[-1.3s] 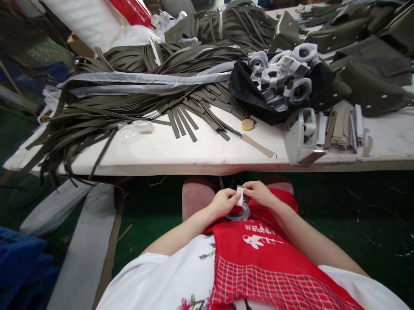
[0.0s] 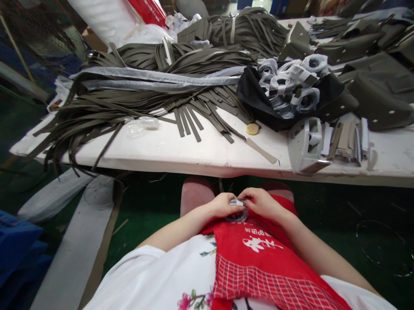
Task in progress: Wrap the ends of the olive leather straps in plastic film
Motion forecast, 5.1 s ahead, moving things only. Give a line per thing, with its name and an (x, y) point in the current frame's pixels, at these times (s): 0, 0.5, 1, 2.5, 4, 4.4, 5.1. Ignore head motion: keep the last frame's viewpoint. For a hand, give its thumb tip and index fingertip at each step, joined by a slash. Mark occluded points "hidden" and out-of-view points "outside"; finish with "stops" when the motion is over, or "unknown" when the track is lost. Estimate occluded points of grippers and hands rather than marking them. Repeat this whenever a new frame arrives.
olive strap in plastic film: (237, 212) (239, 192) (245, 191) (251, 194) (247, 186) (251, 190) (263, 174)
left hand: (246, 208)/(239, 205) (244, 179)/(245, 181) (248, 181)/(249, 179) (255, 194)/(251, 187) (244, 182)/(245, 179) (245, 186)/(249, 184) (233, 180)/(240, 178)
right hand: (245, 201)/(239, 201) (248, 200)/(242, 177) (255, 197)/(250, 173) (319, 175)/(314, 175) (249, 192)/(246, 198) (251, 193)/(246, 201) (255, 183)/(255, 182)

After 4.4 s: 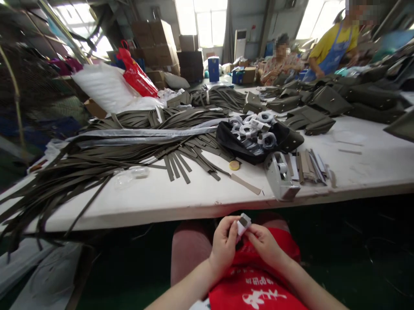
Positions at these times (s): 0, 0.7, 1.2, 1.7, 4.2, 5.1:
olive strap in plastic film: (242, 226) (249, 208) (275, 110) (247, 121) hidden hidden
olive strap in plastic film: (155, 136) (155, 136) (155, 136) (155, 136) (175, 213) (210, 238)
left hand: (235, 223)/(240, 220) (224, 219)/(231, 216) (195, 184)/(192, 182) (198, 184)/(194, 183) (171, 223)/(164, 234) (211, 236)/(215, 245)
right hand: (243, 230)/(241, 241) (243, 218)/(245, 218) (264, 121)/(271, 112) (242, 127)/(247, 125) (241, 225)/(244, 234) (215, 204)/(212, 209)

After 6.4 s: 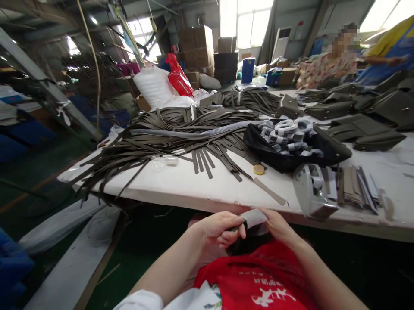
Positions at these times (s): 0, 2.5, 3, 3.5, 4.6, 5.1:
olive strap in plastic film: (251, 220) hidden hidden (241, 207) (239, 213) (247, 213)

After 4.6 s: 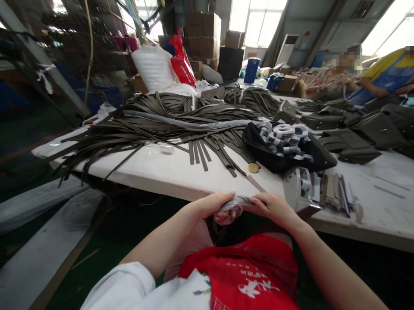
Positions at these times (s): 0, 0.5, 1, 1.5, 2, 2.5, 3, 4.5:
olive strap in plastic film: (233, 206) (240, 207) (235, 251) (233, 249) (232, 250) (231, 249) (233, 248) (237, 245)
paper band strip: (256, 184) (256, 184) (256, 184) (255, 184) (256, 184) (266, 172) (237, 238) (239, 238)
left hand: (234, 191)/(234, 215) (229, 190)/(235, 193) (237, 234)/(239, 240) (237, 234)/(237, 244) (237, 235)/(237, 245) (238, 236)/(238, 242) (238, 233)/(238, 242) (241, 242)/(235, 237)
right hand: (251, 200)/(253, 207) (240, 206)/(237, 205) (251, 199)/(250, 200) (262, 191)/(261, 192) (262, 191)/(262, 192) (274, 184)/(272, 181) (243, 247)/(247, 252) (240, 237)/(240, 240)

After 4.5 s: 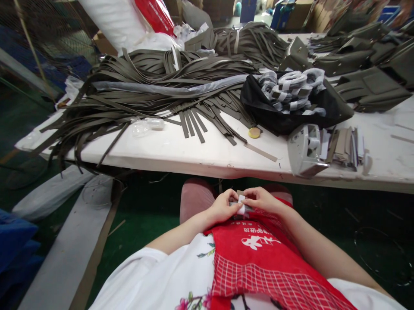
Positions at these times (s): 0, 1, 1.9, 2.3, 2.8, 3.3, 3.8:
olive strap in plastic film: (240, 208) (236, 198) (252, 191) (256, 189) (257, 180) (248, 177) (255, 154)
paper band strip: (241, 202) (237, 189) (274, 184) (279, 182) (265, 177) (252, 169) (268, 136)
left hand: (243, 206)/(237, 202) (244, 196)/(245, 194) (256, 186)/(253, 184) (262, 185)/(257, 181) (256, 182)/(255, 174) (249, 174)/(250, 171) (244, 172)/(245, 162)
right hand: (242, 202)/(242, 204) (245, 196)/(237, 193) (329, 164)/(320, 167) (318, 170)/(309, 174) (271, 184)/(265, 189) (250, 184)/(250, 193) (258, 156)/(254, 154)

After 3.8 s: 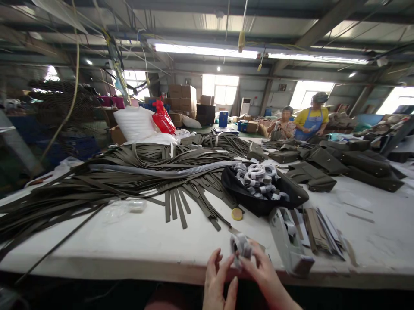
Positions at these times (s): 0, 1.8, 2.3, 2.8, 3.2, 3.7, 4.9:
olive strap in plastic film: (165, 173) (195, 226) (249, 256) (217, 270) (216, 278) (226, 302) hidden
left hand: (232, 278)/(232, 260) (204, 228)/(197, 236) (223, 279)/(240, 283) (222, 266)/(227, 271) (198, 261)/(208, 275) (203, 282)/(197, 298) unknown
right hand: (243, 254)/(239, 249) (238, 245)/(240, 239) (253, 259)/(243, 253) (237, 274)/(226, 262) (233, 286)/(234, 303) (243, 291)/outside unknown

